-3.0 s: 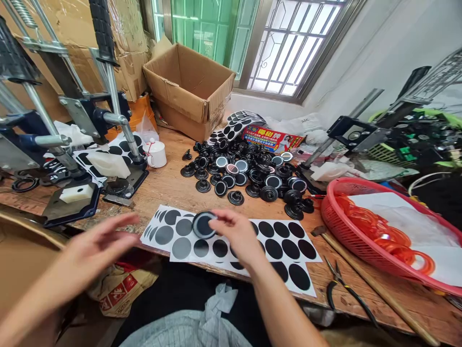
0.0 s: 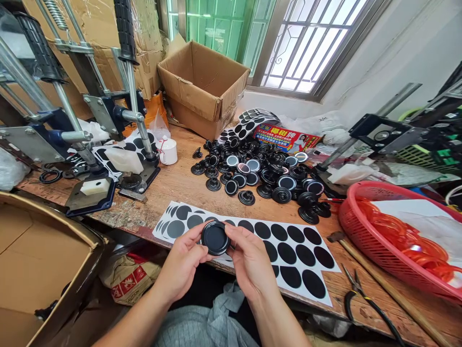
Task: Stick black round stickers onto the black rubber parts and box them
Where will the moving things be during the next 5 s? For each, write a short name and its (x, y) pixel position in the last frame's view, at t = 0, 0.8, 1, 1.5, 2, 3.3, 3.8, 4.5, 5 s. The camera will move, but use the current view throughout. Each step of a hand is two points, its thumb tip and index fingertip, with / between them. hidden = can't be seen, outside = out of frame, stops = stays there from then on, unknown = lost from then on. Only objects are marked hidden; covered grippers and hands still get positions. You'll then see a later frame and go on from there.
black round rubber part: (215, 238) (215, 239) (214, 239) (213, 237) (213, 236) (173, 216) (58, 285) (182, 206) (205, 188)
black round rubber part: (246, 198) (246, 198) (246, 198) (246, 198) (246, 198) (246, 198) (245, 198) (224, 220) (225, 216)
left hand: (212, 243)/(215, 219) (213, 241)/(214, 220) (213, 237)/(215, 222) (210, 234)/(214, 220) (210, 233)/(213, 219) (169, 224)/(169, 207) (72, 272)/(71, 278) (183, 206)/(188, 195) (205, 198)/(205, 184)
right hand: (228, 225)/(226, 231) (228, 226)/(226, 233) (227, 227)/(224, 231) (227, 227)/(222, 228) (234, 226)/(224, 227) (215, 234)/(220, 210) (247, 197)/(244, 189) (226, 215)/(227, 205) (231, 213)/(230, 208)

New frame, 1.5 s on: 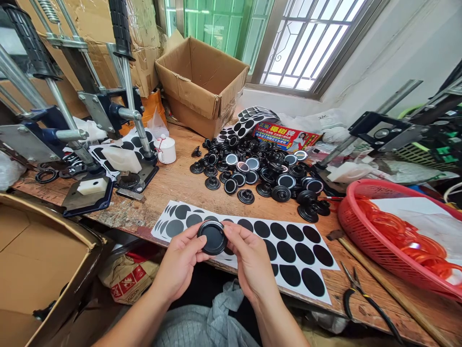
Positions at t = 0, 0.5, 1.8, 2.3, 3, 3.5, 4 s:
black round rubber part: (212, 237) (212, 236) (171, 216) (56, 286) (181, 205) (204, 187) (202, 188)
black round rubber part: (245, 196) (245, 196) (245, 196) (245, 196) (222, 220) (225, 214) (196, 213)
left hand: (209, 234)/(213, 219) (209, 233)/(212, 218) (168, 224)/(167, 206) (70, 273)/(69, 279) (181, 206)/(187, 194) (204, 197)/(204, 183) (197, 209)/(197, 207)
right hand: (226, 226)/(222, 227) (233, 225)/(224, 226) (214, 233)/(219, 209) (246, 196)/(244, 187) (225, 214)/(226, 204) (230, 212)/(229, 207) (219, 220)/(213, 219)

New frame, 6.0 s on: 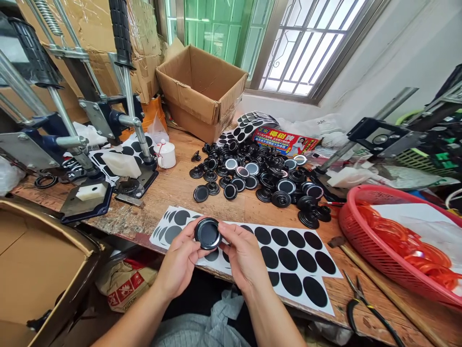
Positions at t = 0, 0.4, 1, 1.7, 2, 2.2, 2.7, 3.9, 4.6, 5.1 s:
black round rubber part: (208, 233) (204, 233) (204, 233) (205, 230) (203, 229) (199, 227) (197, 230) (169, 189) stops
black round rubber part: (230, 192) (230, 192) (230, 192) (230, 192) (230, 192) (230, 192) (230, 192) (187, 227) (179, 224) (176, 219)
black round sticker: (208, 234) (205, 234) (206, 234) (206, 231) (203, 230) (201, 228) (201, 231) hidden hidden hidden
left hand: (204, 240)/(207, 217) (202, 239)/(205, 217) (202, 237)/(205, 217) (202, 233)/(205, 215) (200, 232)/(203, 215) (200, 233)/(201, 214) (204, 241)/(202, 216) (191, 219)/(190, 205) (179, 218)/(181, 215) (175, 213)/(176, 212)
right hand: (221, 224)/(219, 228) (218, 223)/(216, 229) (217, 222)/(215, 228) (225, 219)/(216, 223) (220, 226)/(219, 211) (213, 228)/(211, 215) (210, 230)/(209, 222) (199, 217)/(195, 216) (199, 223)/(197, 219) (187, 243)/(187, 238)

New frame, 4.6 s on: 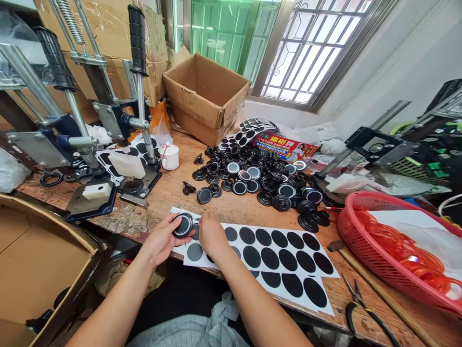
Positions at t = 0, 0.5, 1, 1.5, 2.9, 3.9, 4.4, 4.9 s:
black round rubber part: (183, 225) (180, 219) (200, 221) (213, 233) (212, 231) (210, 233) (209, 231) (213, 240)
black round sticker: hidden (203, 236) (215, 228) (212, 233) (211, 232) (209, 233) (209, 231) (212, 240)
left hand: (184, 218)/(185, 215) (180, 214)/(180, 212) (197, 224)/(199, 208) (206, 240)/(211, 215) (208, 237)/(211, 214) (203, 237)/(208, 215) (204, 235)/(209, 214) (209, 237)/(215, 220)
right hand: (203, 224)/(200, 220) (192, 243)/(191, 238) (223, 222)/(221, 224) (222, 223)/(220, 222) (222, 222)/(223, 227) (233, 232)/(220, 225) (230, 237)/(225, 218) (221, 231)/(220, 227)

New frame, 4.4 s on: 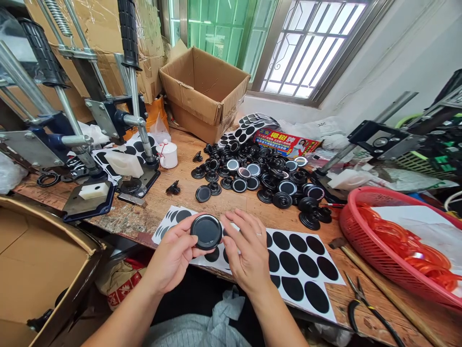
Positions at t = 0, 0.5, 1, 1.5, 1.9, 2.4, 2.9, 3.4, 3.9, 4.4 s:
black round rubber part: (206, 231) (210, 240) (192, 206) (180, 188) (173, 196) stops
black round rubber part: (214, 188) (214, 188) (214, 188) (212, 186) (230, 227) (253, 237) (252, 237) (282, 261) (279, 261) (278, 261)
black round sticker: (206, 231) (210, 240) (192, 207) hidden hidden hidden hidden hidden hidden hidden
black round sticker: hidden hidden hidden hidden hidden hidden (271, 266) (258, 253) (254, 253) (253, 253)
left hand: (201, 235)/(206, 213) (206, 237)/(213, 219) (190, 209)/(195, 196) (179, 196)/(181, 179) (231, 231)/(230, 214) (241, 229)/(238, 226) (240, 228)/(237, 222) (247, 258)/(249, 233) stops
right hand: (228, 237)/(223, 218) (219, 231)/(218, 227) (210, 207)/(213, 203) (214, 186)/(210, 180) (235, 218)/(229, 220) (257, 250)/(253, 252) (270, 267)/(269, 276) (272, 245)/(267, 246) (267, 244)/(265, 247) (266, 242)/(266, 248)

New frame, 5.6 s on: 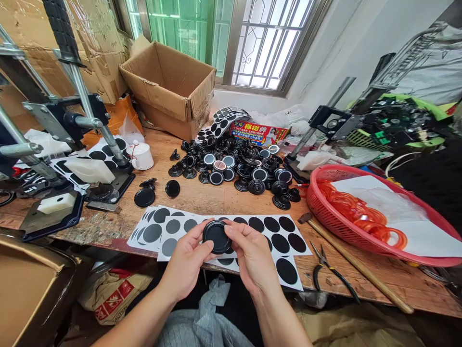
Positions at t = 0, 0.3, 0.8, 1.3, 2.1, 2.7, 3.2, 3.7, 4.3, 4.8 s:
black round rubber part: (217, 237) (216, 237) (215, 238) (212, 237) (218, 240) (213, 243) (201, 227) (164, 194) stops
black round rubber part: (216, 177) (216, 177) (216, 177) (216, 177) (216, 177) (216, 177) (216, 177) (214, 178) (205, 217) (191, 215)
white sheet of black round stickers: (234, 235) (234, 235) (234, 235) (234, 235) (234, 235) (234, 235) (234, 235) (234, 235) (234, 235) (223, 236)
black round sticker: (217, 237) (216, 237) (215, 238) (213, 237) (219, 240) (214, 243) (201, 227) hidden hidden hidden
left hand: (215, 238)/(217, 219) (216, 240)/(216, 219) (215, 240)/(216, 221) (218, 244)/(215, 220) (218, 245)/(219, 222) (212, 246)/(215, 222) (198, 230)/(200, 212) (170, 199)/(166, 182) (211, 215)/(208, 212) (197, 215)/(195, 212)
right hand: (227, 225)/(228, 229) (227, 226)/(227, 228) (225, 226)/(225, 228) (232, 225)/(224, 227) (227, 231)/(226, 230) (208, 232)/(219, 233) (201, 238)/(208, 215) (214, 178)/(218, 178) (230, 219)/(224, 219) (226, 251)/(221, 223)

